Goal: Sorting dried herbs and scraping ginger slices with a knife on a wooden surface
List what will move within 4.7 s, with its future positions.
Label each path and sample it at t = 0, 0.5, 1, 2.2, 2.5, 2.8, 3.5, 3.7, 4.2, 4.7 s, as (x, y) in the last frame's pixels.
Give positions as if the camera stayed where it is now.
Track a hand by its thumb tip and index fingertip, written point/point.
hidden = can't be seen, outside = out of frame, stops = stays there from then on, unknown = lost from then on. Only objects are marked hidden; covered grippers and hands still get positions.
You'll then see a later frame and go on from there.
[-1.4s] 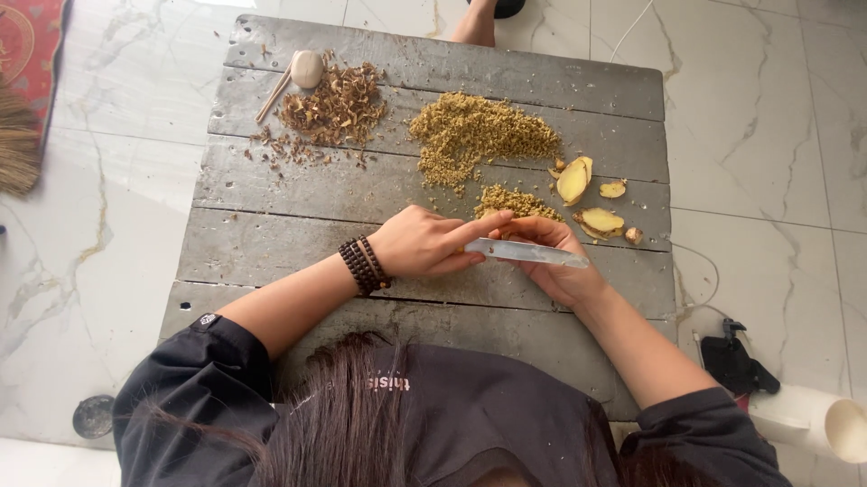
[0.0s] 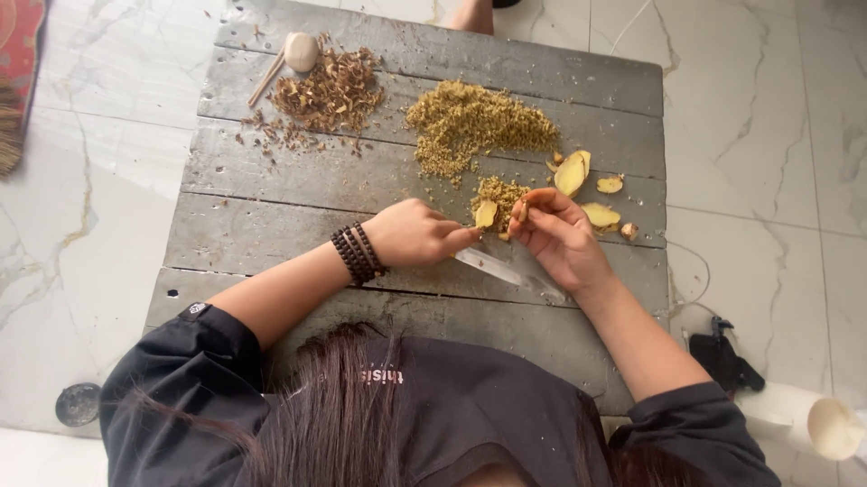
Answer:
knife with yellow handle: (482, 262) (477, 260) (333, 58) (507, 226) stops
left hand: (456, 239)/(468, 235) (462, 242)/(462, 233) (312, 80)/(306, 74) (486, 233)/(512, 192) stops
right hand: (535, 214)/(528, 197) (536, 213)/(528, 195) (525, 222)/(520, 206) (516, 229)/(517, 205) stops

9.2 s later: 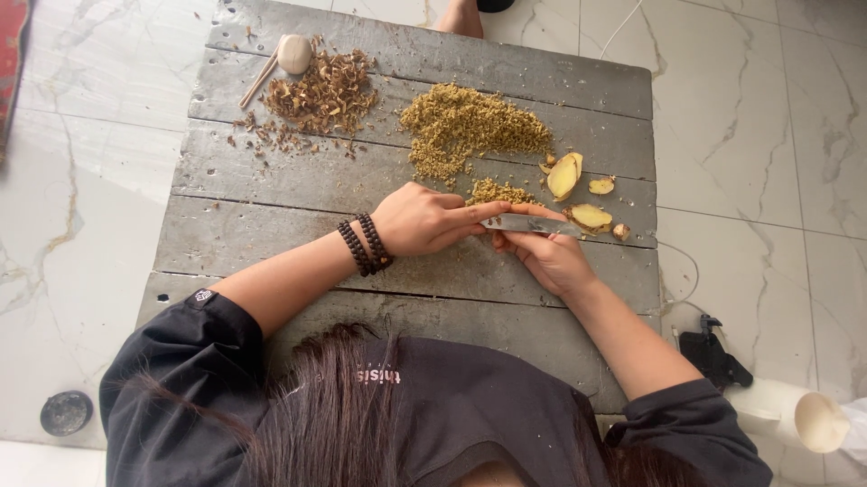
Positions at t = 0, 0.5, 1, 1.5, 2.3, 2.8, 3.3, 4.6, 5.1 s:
knife with yellow handle: (505, 222) (466, 110) (310, 75) (314, 79) (486, 230) (489, 231) (498, 227) (331, 76) (325, 76)
left hand: (478, 228)/(510, 201) (436, 158)/(451, 123) (348, 81)/(366, 93) (346, 88)/(363, 87) (471, 237)/(501, 188) (470, 237)/(506, 200) (470, 231)/(507, 202) (365, 84)/(375, 89) (364, 89)/(341, 69)
right hand: (504, 229)/(501, 213) (505, 226)/(499, 213) (500, 232)/(492, 220) (500, 230)/(491, 219) (503, 229)/(497, 213) (506, 226)/(500, 213) (503, 231)/(504, 214) (502, 228)/(498, 220) (493, 237)/(487, 227)

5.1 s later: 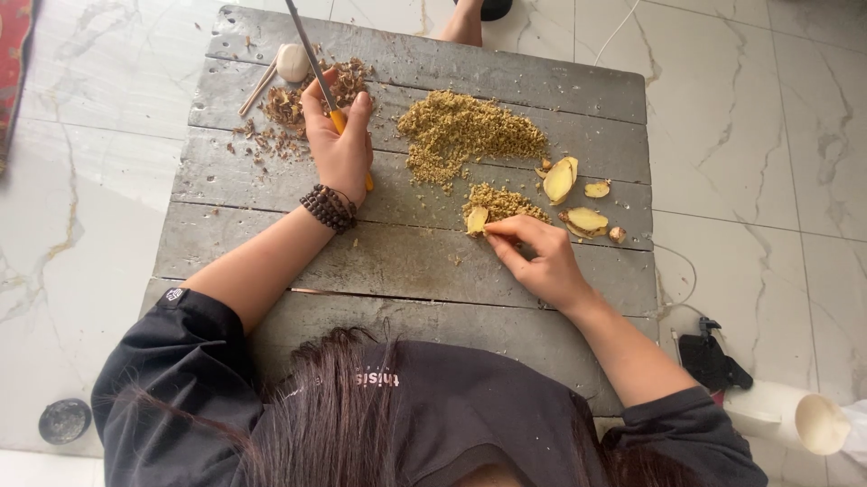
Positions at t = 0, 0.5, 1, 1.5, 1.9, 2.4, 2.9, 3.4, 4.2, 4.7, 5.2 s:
knife with yellow handle: (324, 84) (443, 109) (477, 166) (484, 182) (482, 177) (487, 191) (487, 191) (486, 191) (493, 184) (488, 189) (486, 190)
left hand: (362, 96)/(339, 77) (428, 151)/(435, 128) (449, 184)/(473, 142) (451, 198)/(476, 161) (456, 198)/(467, 168) (460, 205)/(473, 177) (459, 206)/(475, 178) (459, 207)/(471, 182) (461, 203)/(482, 172) stops
right hand: (491, 241)/(485, 231) (483, 243)/(478, 242) (485, 246)/(477, 244) (490, 240)/(487, 240) (506, 227)/(499, 225) (506, 227)/(501, 225) (505, 232)/(500, 230) (500, 235)/(495, 232) (517, 222)/(507, 220) (497, 241)/(491, 240) (499, 237)/(495, 230)

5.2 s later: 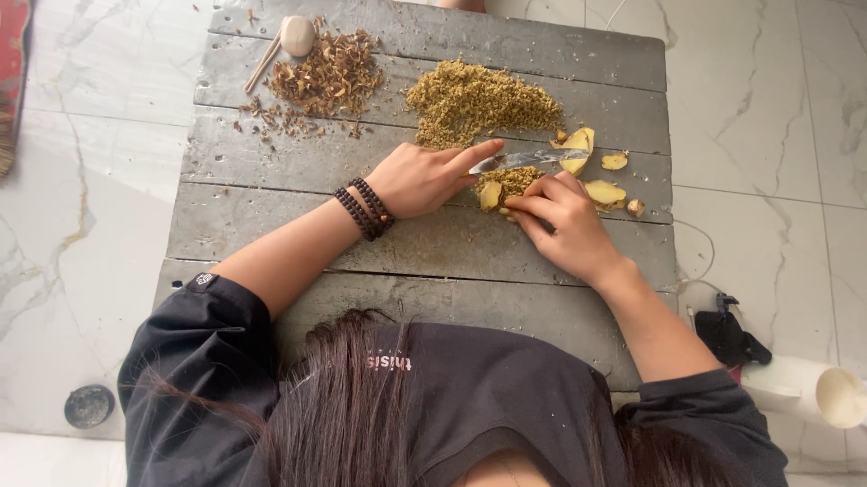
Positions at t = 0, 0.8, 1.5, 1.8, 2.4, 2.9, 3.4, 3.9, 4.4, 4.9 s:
knife with yellow handle: (501, 162) (502, 162) (501, 162) (501, 162) (500, 161) (460, 202) (451, 207) (459, 208) stops
left hand: (473, 179)/(499, 141) (473, 180)/(497, 141) (472, 181)/(496, 142) (473, 181)/(495, 142) (476, 173)/(497, 137) (429, 214)/(429, 209) (416, 233)/(410, 229) (428, 220)/(421, 220) (428, 221)/(420, 220) (423, 217)/(414, 219)
right hand: (514, 212)/(509, 205) (503, 223)/(499, 221) (505, 221)/(500, 219) (505, 222)/(505, 223) (522, 209)/(519, 206) (536, 202)/(539, 200) (522, 226)/(514, 218) (522, 222)/(520, 218) (528, 218)/(526, 213) (522, 219)/(523, 210)

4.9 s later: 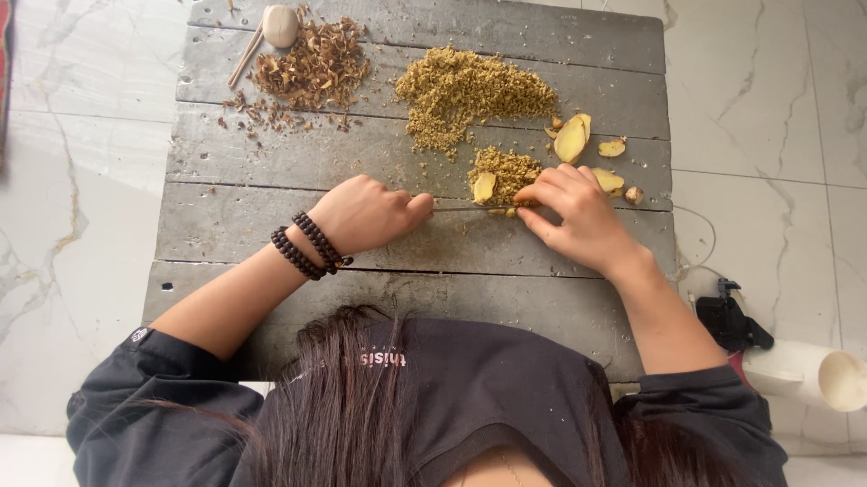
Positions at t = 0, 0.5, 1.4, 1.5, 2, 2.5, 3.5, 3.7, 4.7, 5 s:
left hand: (416, 211)/(407, 213) (411, 213)/(409, 210) (407, 213)/(425, 207) (413, 216)/(422, 211) (412, 220)/(422, 219) (413, 222)/(428, 209) stops
right hand: (517, 211)/(518, 201) (519, 222)/(523, 218) (514, 208)/(514, 210) (513, 211)/(516, 213) (506, 219)/(502, 210) (509, 214)/(505, 202) (506, 221)/(506, 219) (510, 217)/(510, 212) (511, 217)/(507, 194) (505, 215)/(507, 199)

